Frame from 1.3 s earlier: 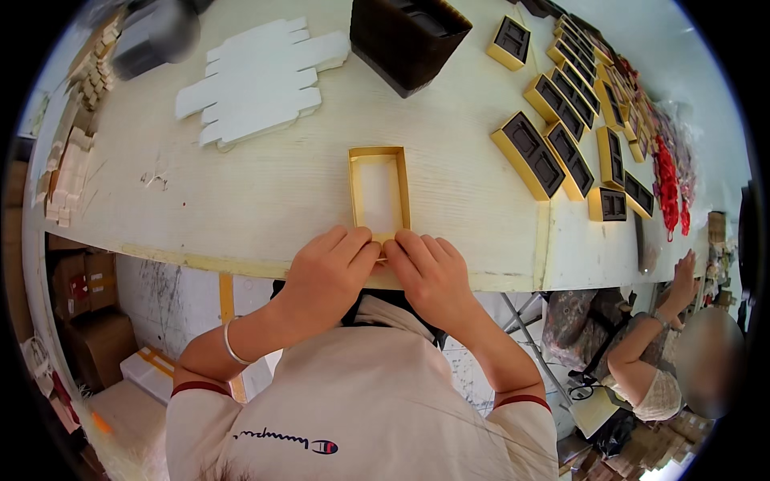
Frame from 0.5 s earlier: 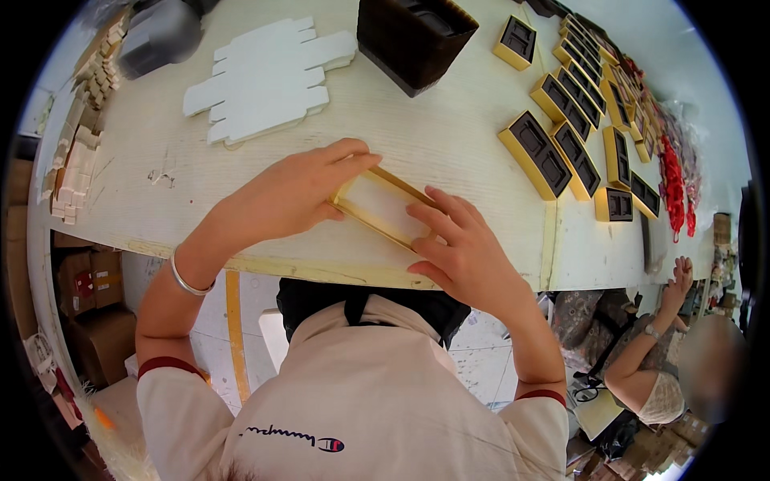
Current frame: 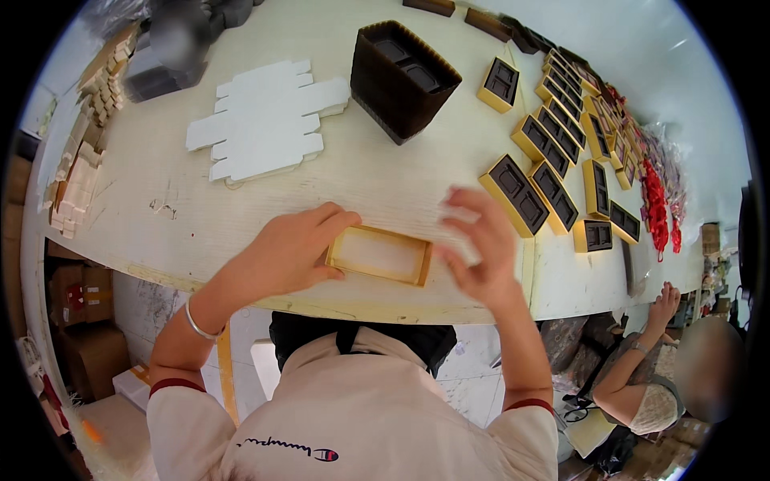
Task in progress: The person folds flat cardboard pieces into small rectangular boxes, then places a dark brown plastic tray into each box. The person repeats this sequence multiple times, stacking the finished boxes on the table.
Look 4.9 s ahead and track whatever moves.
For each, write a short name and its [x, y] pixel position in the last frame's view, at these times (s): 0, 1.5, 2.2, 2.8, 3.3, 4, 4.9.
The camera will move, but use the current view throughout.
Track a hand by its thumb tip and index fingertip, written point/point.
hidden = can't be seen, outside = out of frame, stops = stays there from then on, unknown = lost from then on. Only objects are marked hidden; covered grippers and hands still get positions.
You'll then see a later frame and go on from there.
gold cardboard box: [379, 255] [398, 245] [415, 273] [404, 283] [404, 273] [396, 274] [495, 215]
dark brown plastic tray: hidden [445, 286] [415, 268] [406, 275] [406, 269] [398, 271] [501, 211]
gold box with brown tray: [516, 195] [516, 195] [516, 195] [516, 195] [516, 195] [516, 195] [532, 186]
left hand: [336, 279]/[353, 225] [362, 278]/[374, 225] [385, 298]/[394, 239] [375, 299]/[406, 257] [365, 295]/[405, 260] [371, 313]/[391, 275] [367, 328]/[390, 287]
right hand: [427, 247]/[443, 226] [465, 309]/[473, 263] [437, 275]/[438, 236] [430, 304]/[441, 249] [439, 291]/[435, 267] [432, 304]/[425, 268] [493, 240]/[512, 215]

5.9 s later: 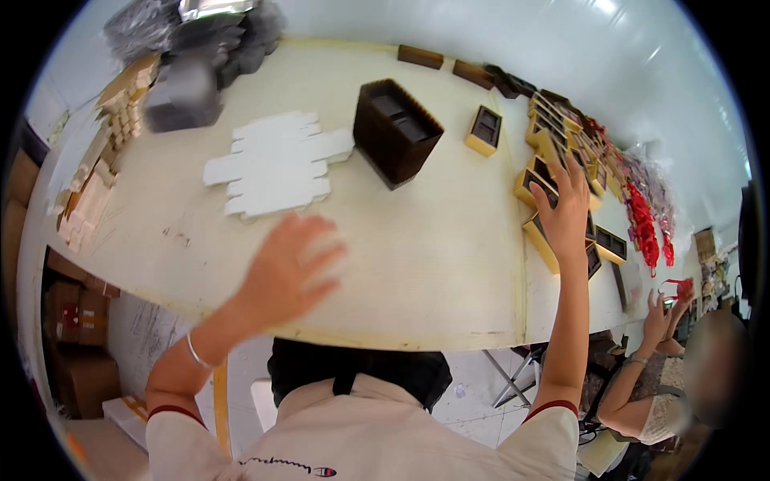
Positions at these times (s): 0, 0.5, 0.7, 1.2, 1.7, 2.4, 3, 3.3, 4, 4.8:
gold and white cardboard box: [278, 162] [276, 146] [279, 178] [374, 293] [378, 296] [370, 326] [369, 310] [369, 316] [386, 296] [387, 287]
left hand: [331, 282]/[341, 248] [254, 193]/[259, 180] [233, 215]/[238, 206] [367, 334]/[375, 316] [353, 329]/[361, 321] [355, 288]/[371, 278] [368, 288]/[392, 276] [373, 302]/[393, 290] [339, 346]/[361, 321] [383, 337]/[391, 333]
right hand: [537, 187]/[555, 162] [460, 242]/[463, 222] [465, 283]/[470, 264] [403, 340]/[407, 324] [407, 336]/[405, 327] [410, 370]/[403, 343] [381, 351]/[377, 332] [393, 335]/[381, 330] [412, 339]/[403, 319] [404, 343]/[388, 312]

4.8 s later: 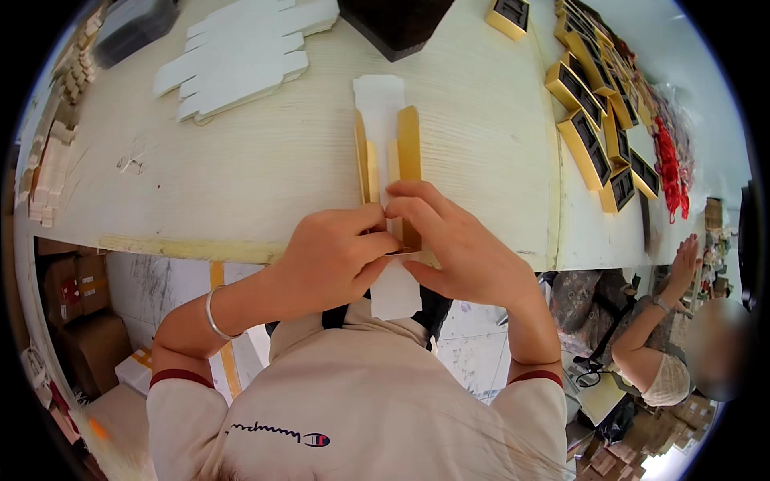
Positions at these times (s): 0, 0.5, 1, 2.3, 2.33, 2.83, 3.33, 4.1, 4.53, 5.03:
gold and white cardboard box: [389, 186] [385, 184] [390, 179] [375, 187] [377, 185] [375, 168] [381, 169] [373, 158] [384, 162] [374, 175]
left hand: [384, 254]/[395, 249] [385, 260]/[397, 223] [383, 254]/[375, 239] [343, 257]/[349, 243] [342, 259]/[347, 244] [378, 237]/[378, 220] [372, 237]/[368, 232] [367, 227]/[368, 217] [349, 233]/[361, 227] [363, 213]/[374, 117]
right hand: [412, 262]/[391, 220] [406, 260]/[403, 240] [402, 251]/[405, 228] [401, 267]/[385, 230] [405, 267]/[387, 230] [399, 233]/[405, 226] [410, 271]/[381, 243] [402, 228]/[394, 202] [395, 237]/[392, 231] [410, 159]/[422, 125]

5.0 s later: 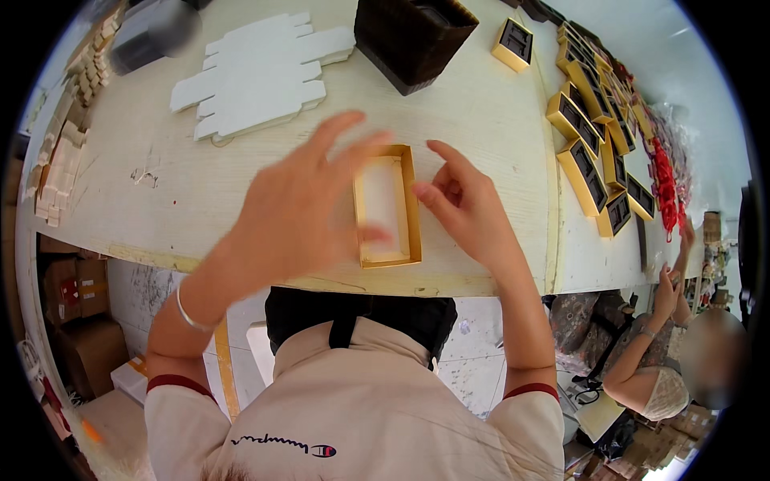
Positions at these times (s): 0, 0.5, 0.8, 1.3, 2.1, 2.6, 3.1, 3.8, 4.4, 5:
gold and white cardboard box: [386, 206] [387, 213] [395, 214] [393, 239] [397, 250] [398, 256] [394, 248] [381, 259] [381, 244] [535, 173]
dark brown plastic tray: hidden outside outside [493, 15] [384, 223] [398, 227] [394, 233] [381, 255] [381, 237] [541, 167]
left hand: [375, 240]/[389, 151] [360, 254]/[376, 146] [359, 247]/[390, 160] [357, 261]/[346, 131] [350, 295]/[329, 204] [355, 265]/[377, 196] [349, 269]/[379, 204] [367, 284]/[373, 221] [350, 259]/[377, 216] [304, 155]/[294, 93]
right hand: [418, 189]/[430, 157] [404, 161]/[416, 156] [430, 31]/[446, 32] [564, 48]/[547, 47] [413, 265]/[412, 252] [427, 265]/[434, 215] [424, 265]/[426, 222] [405, 289]/[420, 238] [420, 271]/[406, 237] [542, 210]/[548, 185]

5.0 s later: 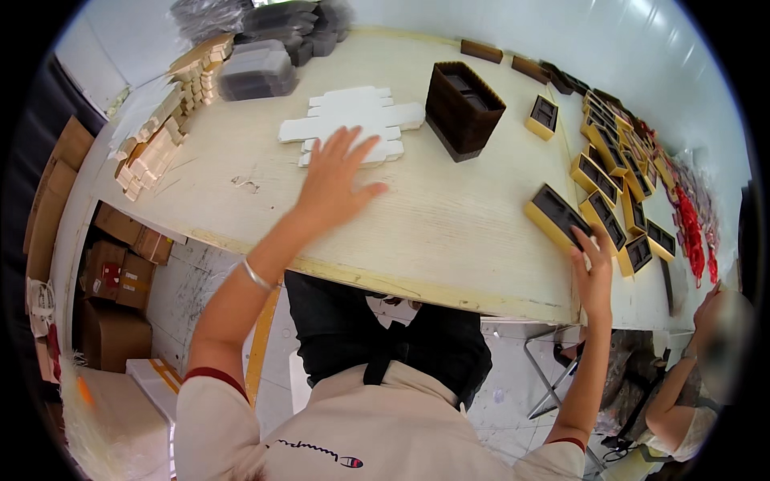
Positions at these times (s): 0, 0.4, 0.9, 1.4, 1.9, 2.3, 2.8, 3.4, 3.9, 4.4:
gold and white cardboard box: [557, 219] [574, 215] stops
dark brown plastic tray: [562, 214] [580, 213] stops
gold and white cardboard box: [351, 123] [353, 122] [352, 116] [286, 58] [433, 249] [438, 252] [435, 240] [436, 258] stops
left hand: [379, 195]/[377, 148] [340, 158]/[347, 146] [335, 141]/[333, 140] [238, 99]/[238, 93] [423, 313]/[423, 306] [407, 322]/[412, 306] [412, 282]/[415, 279] [403, 265]/[418, 252] [411, 251]/[427, 248] [414, 262]/[428, 257]
right hand: [566, 252]/[569, 230] [551, 250]/[560, 225] [550, 249]/[559, 229] [552, 249]/[563, 224] [453, 316]/[457, 294] [452, 323]/[448, 303] [447, 291]/[456, 292] [461, 320]/[465, 278] [450, 298]/[447, 282] [438, 292]/[442, 287]

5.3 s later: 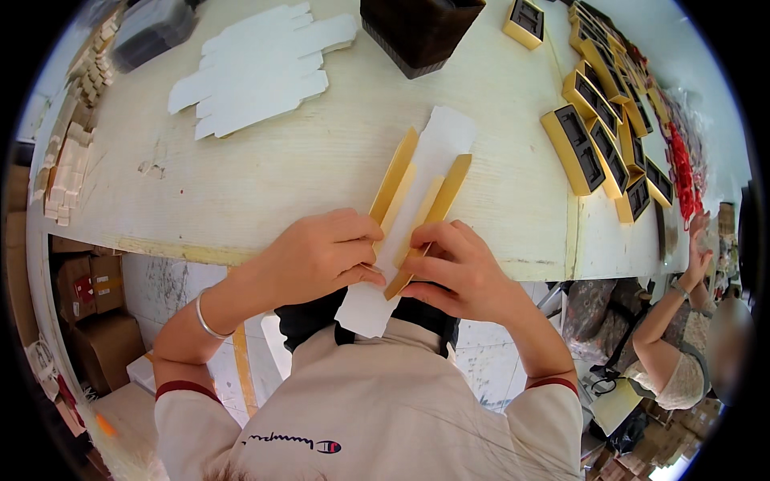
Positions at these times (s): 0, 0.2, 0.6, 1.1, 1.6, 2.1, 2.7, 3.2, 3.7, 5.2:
gold and white cardboard box: [408, 216] [409, 208] [403, 194] [405, 193] [414, 191] [431, 187] [422, 196] [413, 203] [396, 215] [409, 191]
left hand: [369, 283]/[376, 259] [384, 281]/[387, 257] [401, 267]/[402, 257] [403, 265]/[402, 256] [411, 259]/[407, 230] [410, 248]/[406, 227] [397, 266]/[388, 256] [362, 240]/[377, 219] [370, 281]/[377, 265] [396, 255]/[399, 228]
right hand: [407, 294]/[413, 272] [414, 282]/[417, 272] [423, 263]/[424, 255] [437, 285]/[418, 264] [419, 260]/[439, 226] [429, 260]/[427, 235] [434, 265]/[431, 257] [442, 261]/[467, 243] [423, 282]/[422, 264] [414, 253]/[424, 225]

